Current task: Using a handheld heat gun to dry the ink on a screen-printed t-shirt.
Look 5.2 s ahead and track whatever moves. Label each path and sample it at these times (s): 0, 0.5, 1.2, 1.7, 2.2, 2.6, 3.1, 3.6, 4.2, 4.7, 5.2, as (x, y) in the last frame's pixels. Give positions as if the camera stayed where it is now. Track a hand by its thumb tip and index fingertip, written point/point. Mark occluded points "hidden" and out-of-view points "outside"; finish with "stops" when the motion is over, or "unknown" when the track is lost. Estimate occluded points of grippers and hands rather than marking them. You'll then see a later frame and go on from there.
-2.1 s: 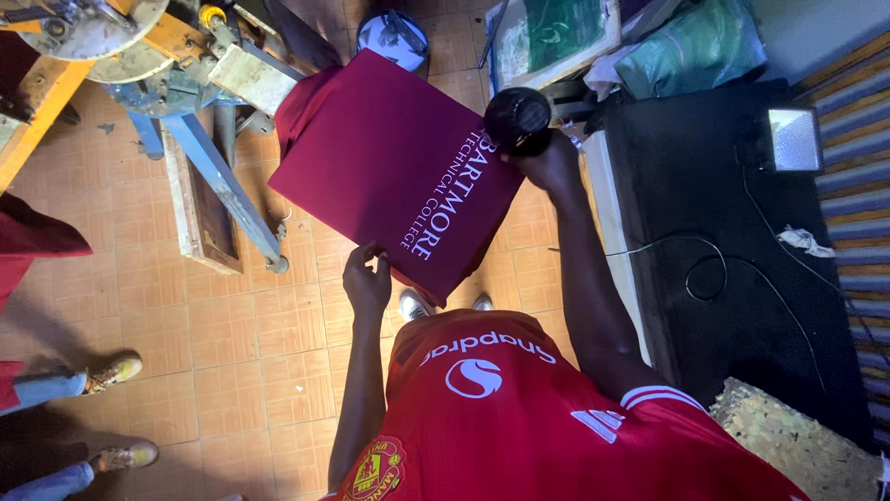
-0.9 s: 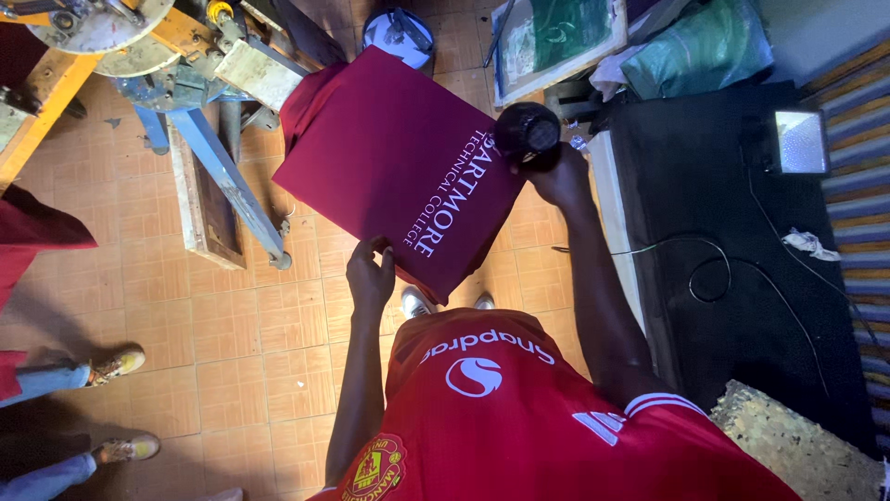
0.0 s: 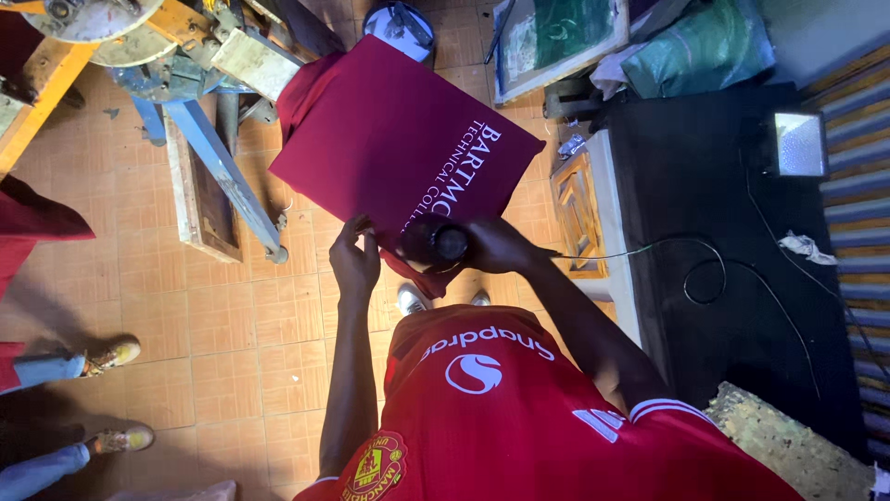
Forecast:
black hair dryer: (434, 244) (481, 137) (518, 134) (464, 224) (462, 190) (525, 137) (479, 208) (565, 187) (574, 174) (477, 185) (518, 66)
maroon printed t-shirt: (398, 156) (398, 156) (398, 156) (398, 156) (398, 156) (394, 164) (309, 252) outside stops
maroon printed t-shirt: hidden hidden hidden hidden hidden hidden hidden outside outside (412, 124) (394, 131)
left hand: (370, 232)/(369, 216) (362, 235)/(359, 220) (361, 229)/(358, 214) (366, 234)/(364, 218) (368, 241)/(363, 225) (366, 240)/(363, 224) (370, 237)/(364, 221) (400, 234)/(401, 223) (420, 224)/(420, 211) (395, 225)/(393, 205) (380, 225)/(371, 201)
right hand: (450, 263)/(451, 240) (472, 179)/(485, 153) (509, 168)/(525, 162) (472, 253)/(485, 233) (465, 225)/(474, 205) (507, 167)/(526, 164) (462, 241)/(472, 217) (521, 212)/(529, 212) (541, 198)/(543, 202) (475, 213)/(488, 202) (496, 109)/(511, 84)

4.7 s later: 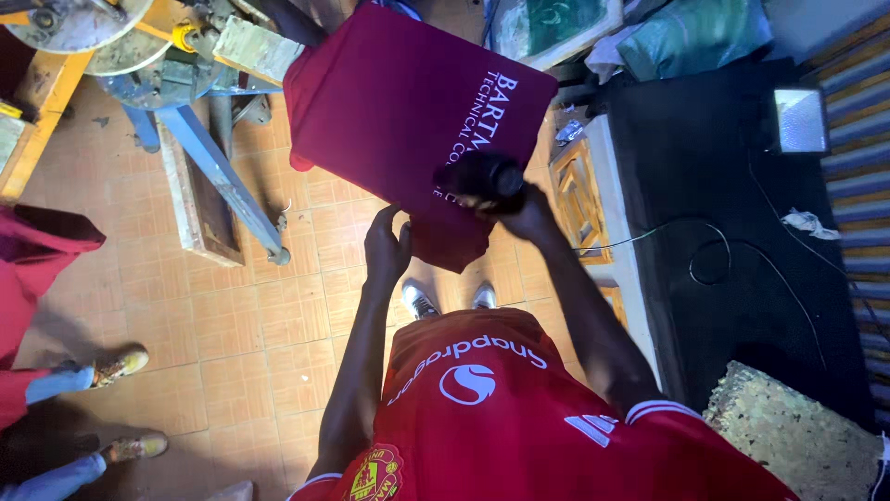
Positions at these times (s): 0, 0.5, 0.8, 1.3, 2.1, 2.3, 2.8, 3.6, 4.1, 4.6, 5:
black hair dryer: (485, 181) (524, 59) (490, 121) (485, 132) (453, 229) (488, 192) (524, 114) (510, 110) (461, 198) (520, 108) (484, 135)
maroon printed t-shirt: (417, 122) (400, 131) (397, 137) (397, 135) (404, 135) (403, 140) (394, 139) stops
left hand: (404, 225)/(401, 205) (389, 226)/(379, 202) (382, 204)/(369, 182) (381, 200)/(377, 182) (376, 195)/(380, 188) (375, 197)/(379, 190) (373, 200)/(377, 192) (365, 214)/(372, 204) stops
right hand: (485, 210)/(497, 198) (504, 104)/(517, 78) (475, 158)/(488, 144) (481, 175)/(495, 151) (458, 259)/(469, 234) (485, 223)/(500, 204) (509, 152)/(517, 148) (485, 150)/(509, 152) (459, 233)/(462, 210) (507, 133)/(519, 132) (476, 169)/(494, 149)

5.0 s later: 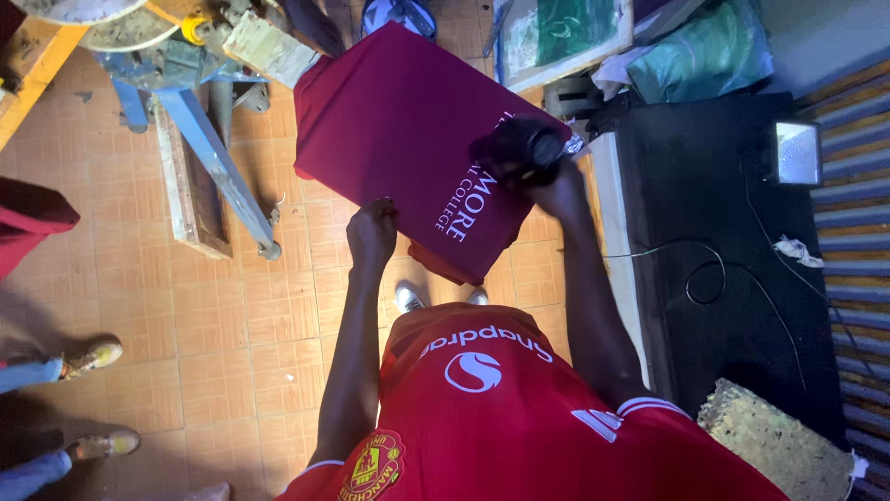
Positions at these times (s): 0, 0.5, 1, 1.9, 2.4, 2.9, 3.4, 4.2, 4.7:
black hair dryer: (523, 149) (508, 204) (566, 121) (499, 213) (548, 146) (558, 181) (511, 237) (578, 166) (558, 199)
maroon printed t-shirt: (420, 142) (423, 143) (424, 145) (442, 137) (444, 142) (453, 153) (453, 153) (453, 153) (382, 279)
left hand: (385, 214)/(394, 209) (389, 217)/(380, 188) (401, 215)/(394, 203) (405, 211)/(404, 203) (415, 230)/(414, 222) (435, 246)/(433, 236) (439, 252)/(433, 257) (440, 283)/(448, 282) (449, 283)/(450, 281)
right hand: (513, 183)/(530, 163) (506, 228)/(512, 200) (543, 152)/(565, 134) (495, 242)/(508, 219) (534, 172)/(553, 163) (542, 203)/(565, 190) (520, 258)/(525, 240) (546, 195)/(565, 188) (537, 229)/(539, 220)

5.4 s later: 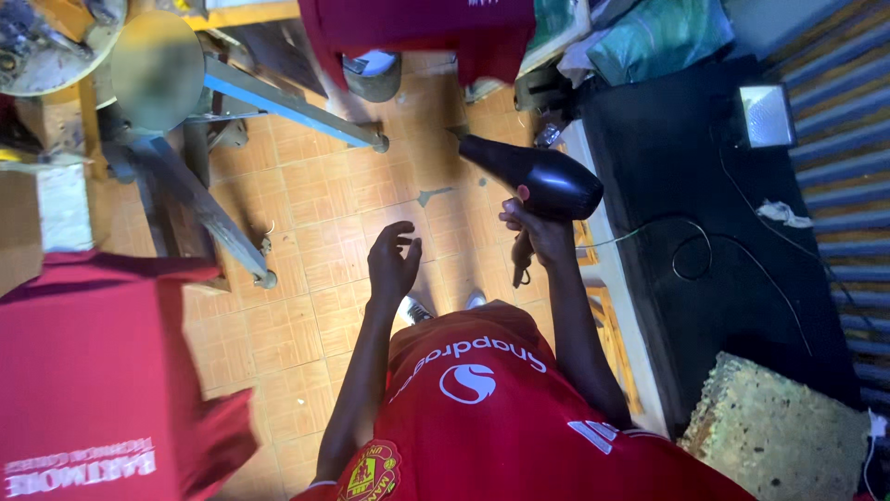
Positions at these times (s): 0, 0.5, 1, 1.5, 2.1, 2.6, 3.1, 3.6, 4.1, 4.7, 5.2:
black hair dryer: (540, 180) (493, 190) (492, 125) (452, 205) (497, 148) (477, 198) (435, 264) (468, 146) (444, 195) (483, 159) (424, 265)
maroon printed t-shirt: (417, 31) (417, 31) (375, 165) (373, 170) (368, 175) (375, 172) (375, 175) stops
left hand: (415, 241)/(410, 227) (422, 239)/(412, 218) (405, 258)/(391, 238) (377, 245)/(373, 236) (368, 241)/(371, 230) (370, 241)/(375, 229) (363, 241)/(370, 229) (348, 254)/(352, 243) (345, 251)/(352, 237) (343, 253)/(348, 237) (341, 244)/(338, 229)
right hand: (506, 204)/(508, 204) (479, 221)/(506, 197) (484, 156)/(498, 154) (463, 225)/(473, 210) (492, 181)/(513, 169) (468, 228)/(488, 215) (453, 282)/(458, 265) (473, 173)/(483, 178) (463, 220)/(467, 212) (482, 190)/(501, 176) (443, 283)/(451, 266)

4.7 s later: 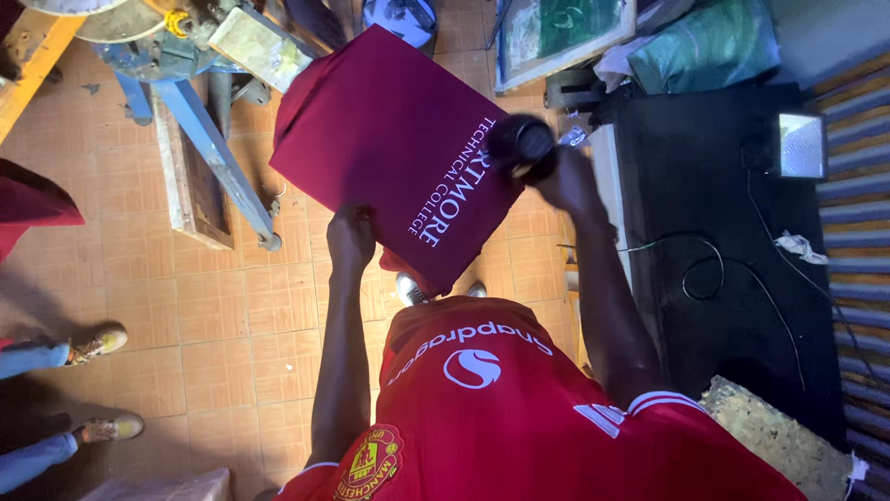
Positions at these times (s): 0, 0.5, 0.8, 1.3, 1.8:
black hair dryer: (521, 145) (446, 243) (475, 159) (532, 143) (461, 235)
right hand: (516, 176)/(537, 165) (462, 264)/(472, 249) (489, 192)/(495, 185) (521, 180)/(539, 166) (471, 255)/(480, 236)

